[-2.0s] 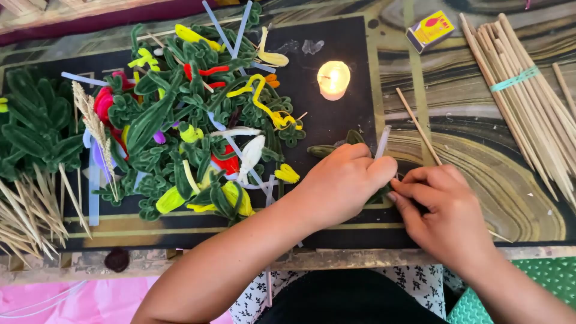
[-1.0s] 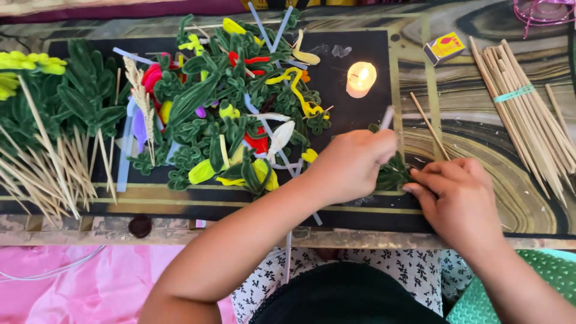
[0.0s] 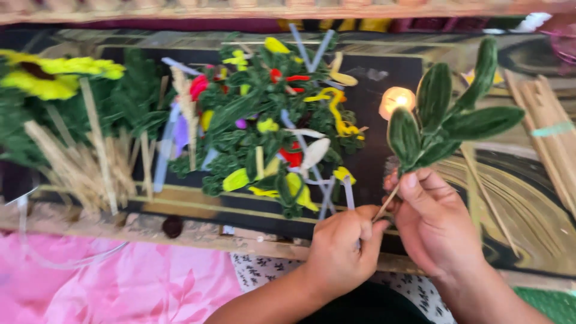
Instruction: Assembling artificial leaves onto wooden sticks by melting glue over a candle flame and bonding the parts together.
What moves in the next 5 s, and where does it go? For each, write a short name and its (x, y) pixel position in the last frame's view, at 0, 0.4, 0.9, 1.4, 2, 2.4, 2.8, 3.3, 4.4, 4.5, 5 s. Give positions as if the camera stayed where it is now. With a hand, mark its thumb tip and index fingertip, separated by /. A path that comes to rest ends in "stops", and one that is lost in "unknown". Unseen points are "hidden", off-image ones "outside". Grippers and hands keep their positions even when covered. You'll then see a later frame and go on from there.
short translucent glue stick: (350, 200) (350, 173) (350, 139) (350, 105) (380, 105) (366, 107) stops
green multi-leaf sprig on a wooden stick: (436, 131) (140, 84) outside (70, 63) hidden hidden hidden hidden hidden hidden hidden
left hand: (383, 224)/(363, 237) (177, 192)/(154, 217) (62, 151)/(24, 159) (383, 119)/(381, 109) (373, 92)/(393, 96) (385, 104)/(388, 102) stops
right hand: (409, 183)/(411, 184) (391, 187)/(375, 180) (460, 170)/(455, 155) (476, 135)/(478, 119) (458, 153)/(463, 142) (463, 149)/(469, 139) (459, 142)/(461, 126) (454, 145)/(463, 125) (454, 151)/(466, 137) (455, 149)/(466, 135) (480, 137)/(488, 122)

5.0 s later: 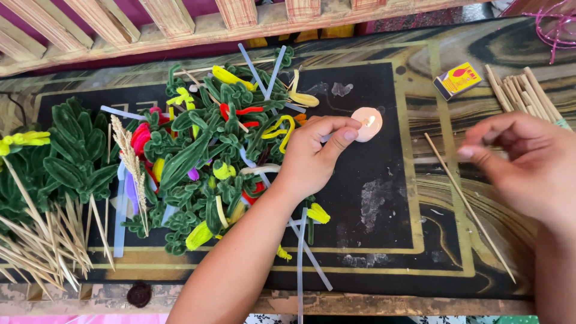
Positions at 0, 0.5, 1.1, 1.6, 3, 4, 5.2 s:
short translucent glue stick: (328, 138) (331, 137) (344, 160) (353, 169) (314, 143) (333, 140) (334, 141)
thin wooden skewer: (470, 208) (470, 208) (432, 219) (433, 228) (435, 217) (431, 217) (428, 218)
left hand: (353, 133)/(356, 127) (355, 135)/(357, 127) (365, 164)/(372, 147) (376, 177)/(382, 159) (341, 144)/(336, 125) (350, 144)/(355, 127) (349, 146)/(357, 128)
right hand: (466, 154)/(472, 137) (459, 183)/(463, 186) (417, 200)/(401, 172) (416, 205)/(401, 177) (419, 196)/(408, 164) (416, 192)/(404, 165) (414, 194)/(402, 167)

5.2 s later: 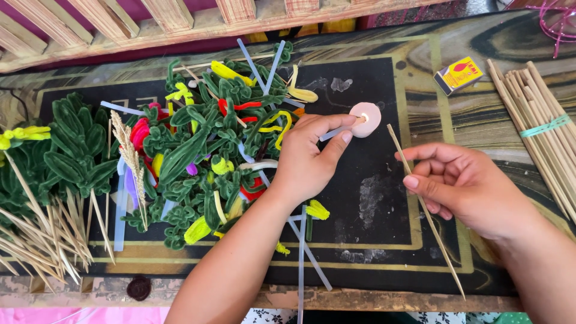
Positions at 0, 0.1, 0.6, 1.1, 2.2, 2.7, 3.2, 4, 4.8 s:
short translucent glue stick: (331, 134) (331, 134) (349, 155) (362, 158) (307, 136) (166, 173) (281, 133) (329, 138) (340, 146)
thin wooden skewer: (426, 211) (426, 210) (425, 214) (425, 214) (447, 211) (427, 219) (408, 202) (433, 205) (453, 212)
green pipe-cleaner leaf: hidden hidden hidden hidden hidden hidden (327, 173) (362, 180) (364, 194)
left hand: (346, 139)/(354, 121) (346, 137)/(352, 121) (362, 158)/(374, 139) (370, 169)/(382, 149) (327, 129)/(330, 108) (211, 205)/(194, 202) (311, 179)/(287, 175) (352, 180)/(333, 183) (362, 192)/(339, 181)
right hand: (411, 186)/(400, 159) (410, 185)/(399, 158) (408, 187)/(397, 162) (409, 188)/(397, 163) (446, 192)/(421, 163) (417, 197)/(393, 176) (404, 206)/(387, 184) (394, 206)/(388, 188) (392, 208)/(401, 208)

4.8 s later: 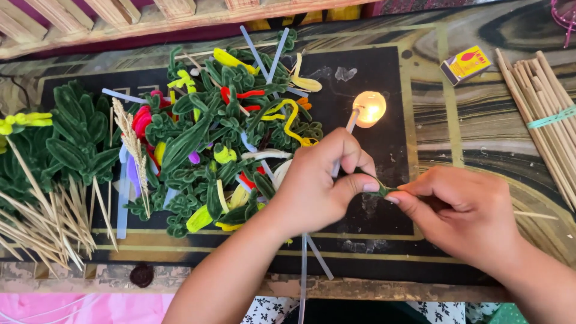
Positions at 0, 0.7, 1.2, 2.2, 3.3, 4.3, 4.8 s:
short translucent glue stick: (347, 135) (319, 126) (326, 107) (335, 115) (334, 116) (373, 140) (373, 143)
thin wooden skewer: (459, 202) (482, 170) (424, 183) (421, 178) (426, 175) (418, 177) (420, 178)
green pipe-cleaner leaf: (369, 184) (476, 83) (410, 91) (412, 83) (401, 77) (387, 76) (387, 75)
left hand: (367, 182)/(345, 170) (312, 130)/(333, 104) (348, 109)/(354, 101) (350, 122)/(356, 106) (349, 122)/(354, 107) (380, 143)/(395, 126) (388, 151)/(398, 132)
right hand: (397, 199)/(406, 198) (496, 162)/(471, 141) (424, 163)/(406, 133) (423, 155)/(405, 137) (430, 149)/(418, 152) (421, 156)/(412, 150) (422, 156)/(411, 151)

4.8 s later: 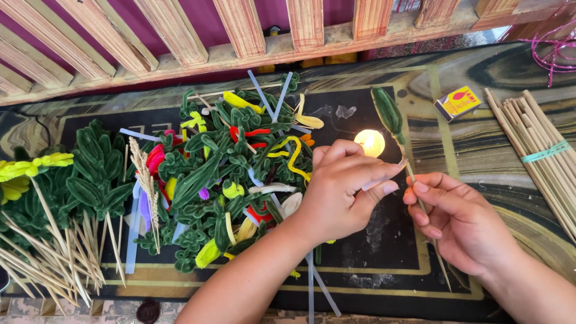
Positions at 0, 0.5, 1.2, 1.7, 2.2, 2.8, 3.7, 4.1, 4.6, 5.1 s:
short translucent glue stick: (376, 180) (375, 174) (214, 241) (228, 247) (171, 237) (382, 172) (381, 159) (357, 170) (278, 122) (337, 140)
thin wooden skewer: (424, 212) (427, 213) (420, 220) (415, 220) (414, 217) (412, 223) (449, 237) (450, 250) (435, 230) (456, 186)
green pipe-cleaner leaf: (388, 112) (383, 115) (382, 122) (377, 125) (374, 125) hidden hidden (324, 241) (343, 209) (410, 130)
green pipe-cleaner leaf: hidden hidden hidden hidden (206, 246) (274, 231) (380, 208) (367, 234) (387, 199) (458, 137)
left hand: (391, 188)/(401, 170) (385, 172)/(381, 172) (247, 272)/(228, 276) (283, 278)/(247, 273) (210, 256)/(199, 257) (363, 218)/(370, 221) (371, 194)/(366, 184) (354, 214)/(335, 188) (313, 135)/(291, 132) (332, 131)/(349, 132)
right hand: (425, 189)/(414, 184) (428, 194)/(415, 188) (428, 208)/(413, 202) (423, 211)/(411, 205) (421, 208)/(410, 202) (407, 226)/(394, 209) (398, 223)/(417, 230) (394, 249)/(408, 252) (413, 222)/(430, 232) (459, 184)/(470, 179)

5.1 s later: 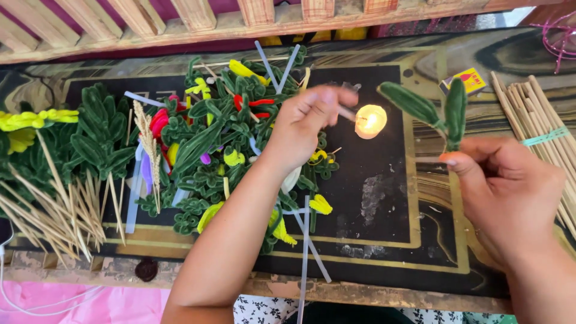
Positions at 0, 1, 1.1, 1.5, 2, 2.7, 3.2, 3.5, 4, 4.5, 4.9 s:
short translucent glue stick: (337, 108) (338, 117) (338, 117) (340, 120) (382, 155) (379, 148) (298, 121) (265, 115) (225, 195) (182, 193) (202, 191)
thin wooden skewer: (450, 157) (443, 170) (445, 170) (444, 172) (432, 180) (421, 184) (456, 174) (455, 176) (452, 169) (449, 165) (448, 163)
green pipe-cleaner leaf: (409, 103) (400, 87) (404, 83) (399, 86) (389, 88) (369, 98) (434, 62) (436, 60) (433, 56) stops
green pipe-cleaner leaf: (455, 110) (430, 113) (432, 110) (434, 107) (423, 108) (396, 125) (448, 112) (457, 103) (461, 94) (458, 92) (457, 90)
left hand: (333, 98)/(350, 101) (353, 121)/(359, 115) (353, 122)/(358, 115) (352, 122)/(358, 115) (399, 161)/(410, 143) (403, 156)/(396, 156) (316, 133)/(332, 107) (270, 144)/(275, 133) (252, 228)/(239, 215) (197, 226)/(196, 221) (219, 231)/(214, 221)
right hand: (453, 155)/(464, 150) (443, 156)/(439, 150) (446, 155)/(442, 148) (444, 158)/(438, 146) (432, 164)/(425, 151) (422, 174)/(410, 165) (465, 161)/(457, 149) (464, 160)/(460, 147) (459, 154)/(457, 144) (457, 151)/(456, 139) (457, 149)/(457, 138)

